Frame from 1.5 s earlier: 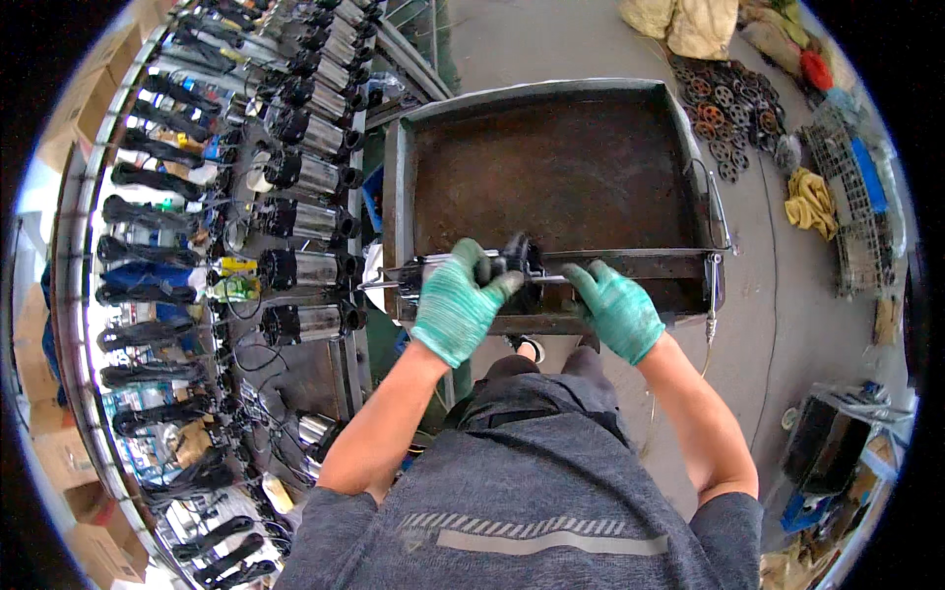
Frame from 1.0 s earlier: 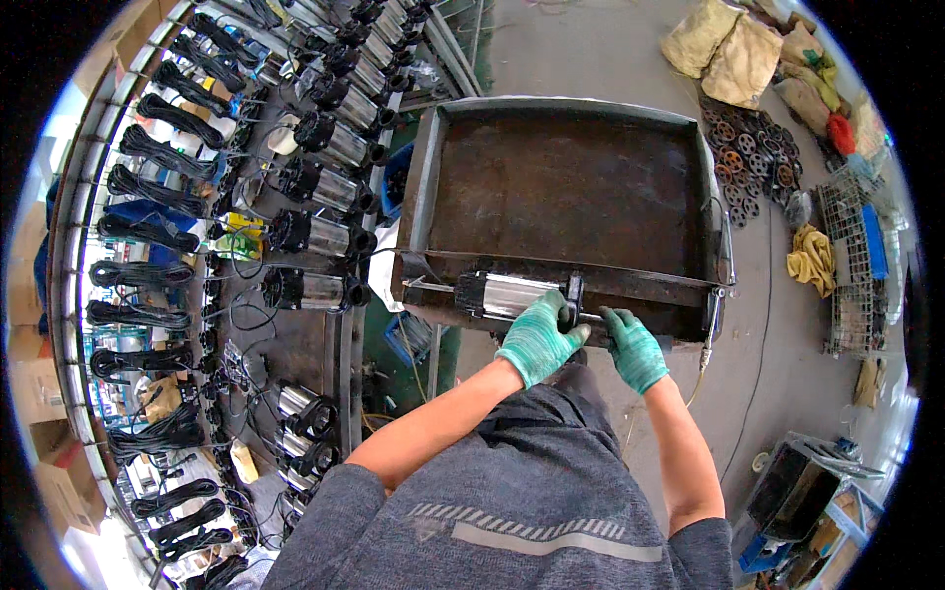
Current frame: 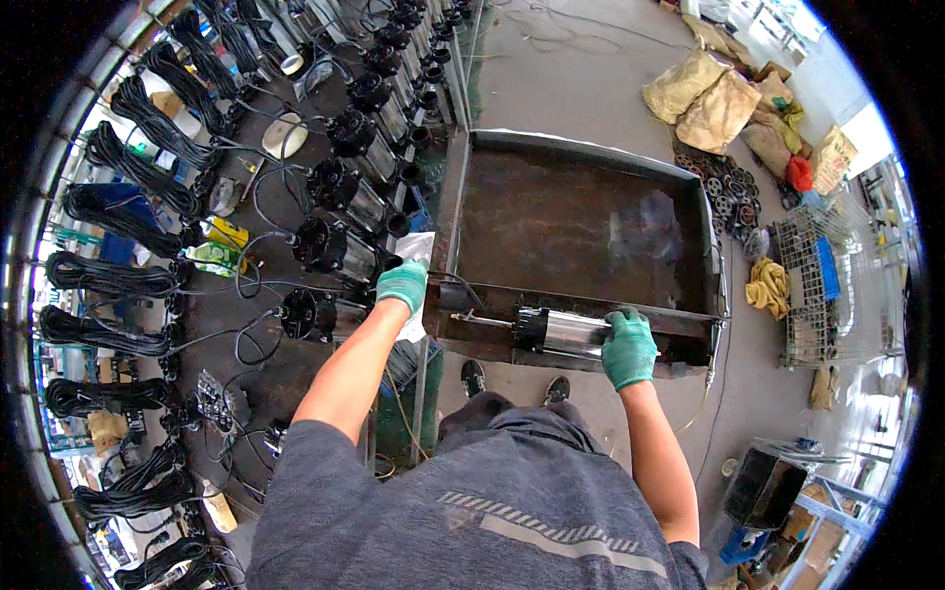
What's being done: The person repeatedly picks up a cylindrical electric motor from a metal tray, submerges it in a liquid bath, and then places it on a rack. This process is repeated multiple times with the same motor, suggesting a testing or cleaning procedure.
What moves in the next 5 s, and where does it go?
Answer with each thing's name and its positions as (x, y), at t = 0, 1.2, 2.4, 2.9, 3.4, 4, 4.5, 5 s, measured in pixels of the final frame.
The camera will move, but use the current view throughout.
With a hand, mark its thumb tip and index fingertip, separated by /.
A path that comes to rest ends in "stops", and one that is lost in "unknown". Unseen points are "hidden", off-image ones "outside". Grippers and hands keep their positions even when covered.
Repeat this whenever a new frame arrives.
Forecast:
T-handle socket wrench: (481, 319) (488, 326) (488, 329) (487, 328) (488, 329) (476, 312) (450, 299) (450, 299)
left hand: (419, 274)/(421, 269) (478, 325)/(475, 323) (480, 323)/(481, 318) (481, 331)/(480, 320) (480, 328)/(480, 315) (458, 305)/(464, 322) (429, 298)/(425, 301) (527, 339)/(523, 312)

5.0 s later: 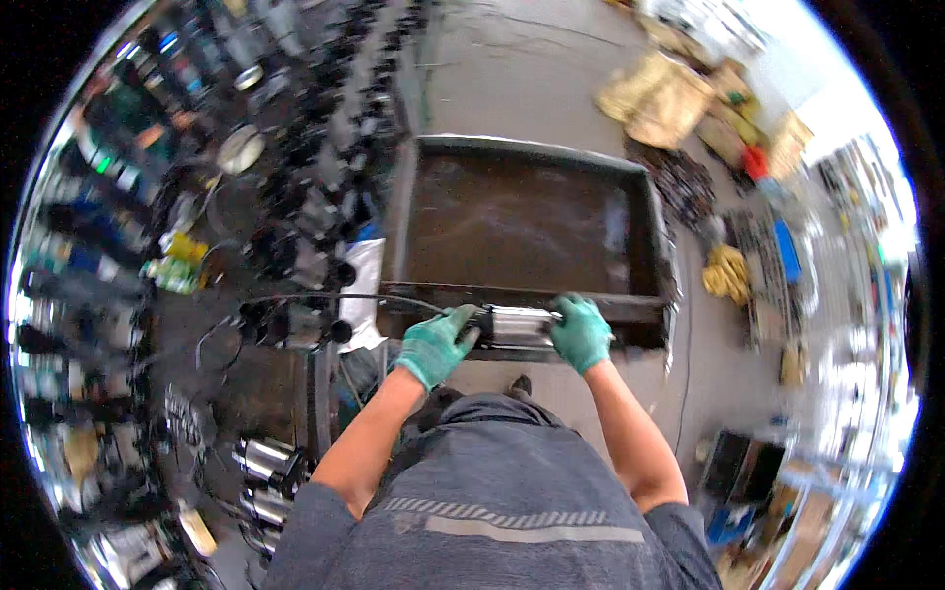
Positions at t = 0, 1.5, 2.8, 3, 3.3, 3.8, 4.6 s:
steel and black pump motor with cable: (517, 326) (502, 321) (515, 323) (548, 326) (639, 332) (604, 327) (523, 326)
metal air fitting with cross handle: hidden (574, 335) (618, 320) hidden hidden hidden hidden
left hand: (475, 334)/(470, 307) (470, 351)/(468, 300) (467, 311)/(450, 297) (439, 273)/(428, 281) (437, 291)/(456, 295) (528, 331)/(517, 325) (380, 288)/(383, 306)
right hand: (558, 319)/(560, 305) (579, 348)/(588, 345) (633, 321)/(625, 323) (667, 337)/(663, 333) (660, 341)/(665, 338) (616, 339)/(621, 328) (567, 317)/(578, 308)

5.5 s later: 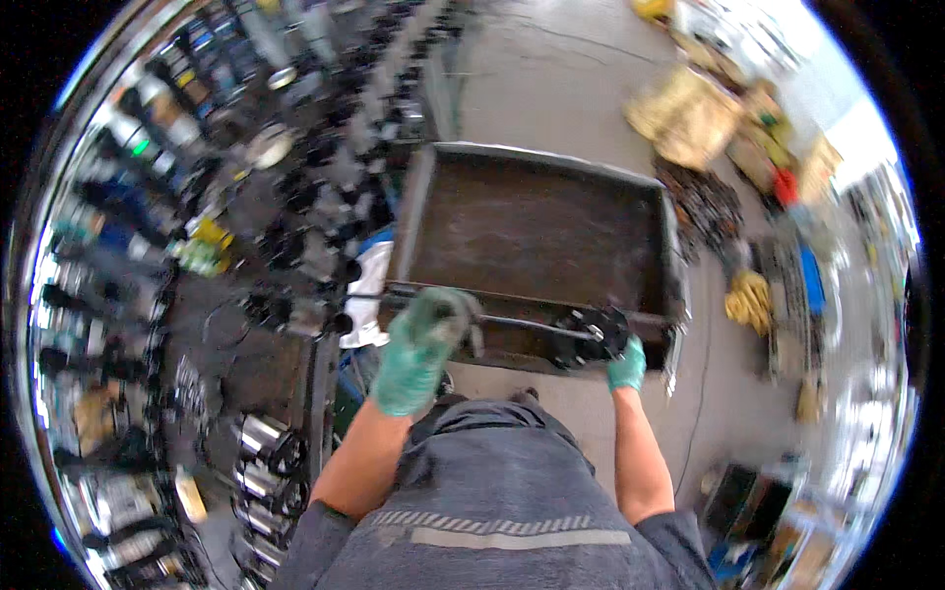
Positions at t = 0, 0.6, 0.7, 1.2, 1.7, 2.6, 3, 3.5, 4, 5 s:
steel and black pump motor with cable: (594, 336) (547, 329) (504, 334) (267, 382) stops
steel and black pump motor with cable: (292, 316) (292, 316) (292, 316) (292, 316) (292, 316) (325, 318) (485, 338) (517, 330) (501, 327) (492, 324)
metal air fitting with cross handle: hidden hidden hidden hidden hidden (465, 329) hidden hidden hidden (564, 347)
left hand: (464, 320)/(465, 318) (356, 333)/(353, 332) (301, 338)/(299, 336) (142, 364)/(142, 351) (217, 373)/(212, 361) (279, 312)/(305, 320) (379, 304)/(399, 316) (433, 316)/(431, 330) (470, 338)/(444, 315) (466, 337)/(435, 314)
right hand: (612, 348)/(617, 333) (613, 329)/(599, 312) (580, 325)/(562, 312) (316, 372)/(319, 371) (314, 376)/(306, 370) (474, 352)/(475, 342) (546, 349)/(543, 329) (551, 331)/(564, 309) (651, 382)/(668, 381) (575, 350)/(572, 345)

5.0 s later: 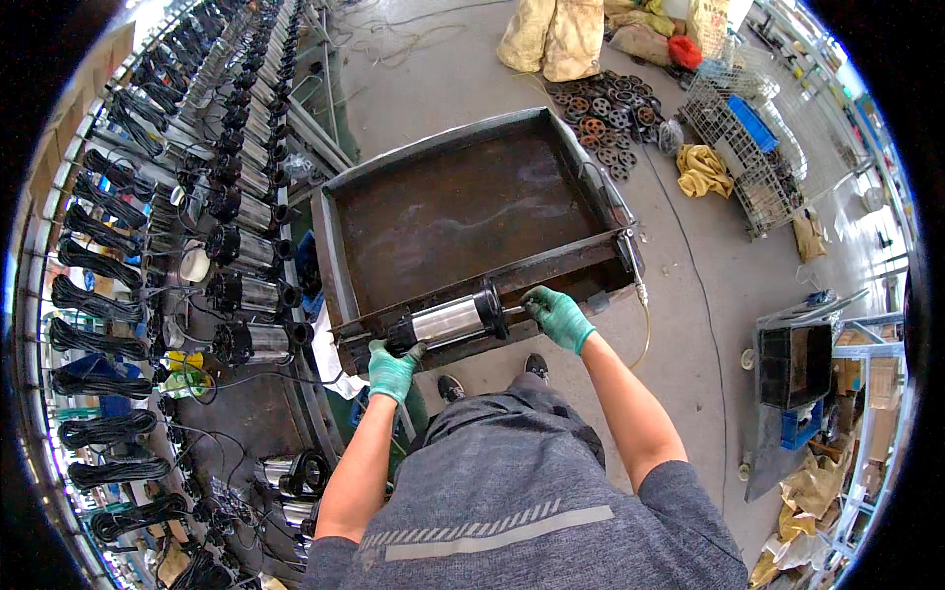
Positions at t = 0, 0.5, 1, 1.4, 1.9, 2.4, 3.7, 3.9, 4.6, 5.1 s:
air inflator gun with hose: (632, 261) (632, 261) (632, 261) (632, 261) (632, 261) (632, 261) (632, 261) (632, 261) (632, 261) (620, 244)
right hand: (527, 307)/(522, 304) (522, 286)/(527, 288) (529, 294)/(529, 312) (525, 284)/(518, 295) (522, 299)/(517, 293) (529, 316)/(523, 302) (530, 319)/(522, 300) (522, 308)/(520, 302) (602, 276)/(615, 265) (603, 232)/(615, 224)

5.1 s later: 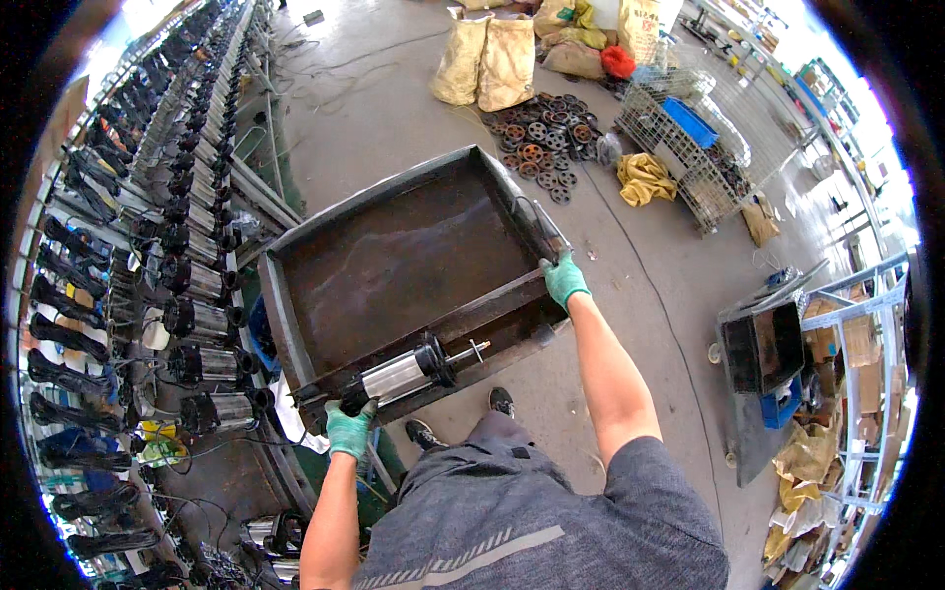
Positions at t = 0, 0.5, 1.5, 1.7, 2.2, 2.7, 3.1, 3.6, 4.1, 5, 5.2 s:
steel and black pump motor with cable: (394, 378) (396, 376) (398, 377) (399, 375) (404, 374) (398, 377) (406, 374) (407, 374) (408, 371) (415, 372) (405, 372)
T-handle socket wrench: (310, 400) (310, 400) (310, 400) (310, 400) (310, 400) (310, 400) (318, 399) (317, 407) (324, 408) (330, 407) (334, 407)
air inflator gun with hose: (558, 274) (510, 361) (511, 364) (554, 340) (577, 288) (566, 292) stops
left hand: (373, 403)/(347, 401) (378, 403)/(345, 399) (377, 403)/(348, 398) (377, 404)/(348, 398) (380, 401)/(345, 397) (327, 405)/(317, 396) (312, 407)/(313, 393) (316, 400)/(317, 396) (323, 399)/(330, 398) (340, 410)/(339, 397) (338, 416)/(331, 397)
right hand: (541, 264)/(553, 254) (498, 325)/(491, 334) (493, 327)/(490, 332) (534, 316)/(535, 315) (565, 267)/(569, 265) (416, 339)/(419, 323) (424, 332)/(425, 323) (425, 331)/(427, 326) (426, 331)/(429, 325) (436, 340)/(434, 329) (429, 349)/(428, 337)

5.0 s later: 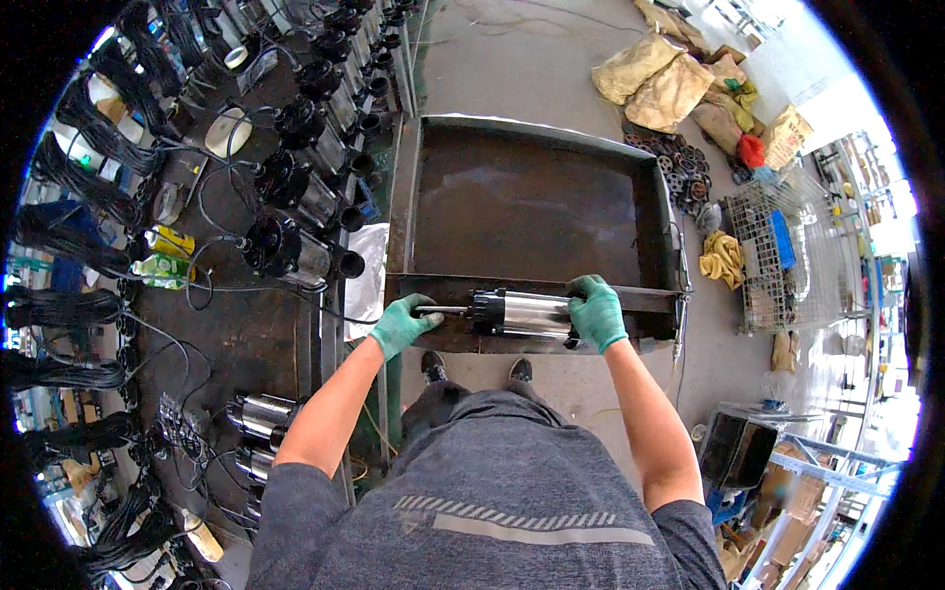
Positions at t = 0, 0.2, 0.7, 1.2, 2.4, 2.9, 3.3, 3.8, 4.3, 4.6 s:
left hand: (430, 315)/(430, 300) (416, 319)/(412, 296) (421, 324)/(422, 314) (430, 325)/(431, 308) (428, 329)/(431, 309) (428, 323)/(428, 301) (424, 314)/(429, 296) (418, 334)/(421, 323) (422, 317)/(416, 323) (412, 321)/(412, 300)

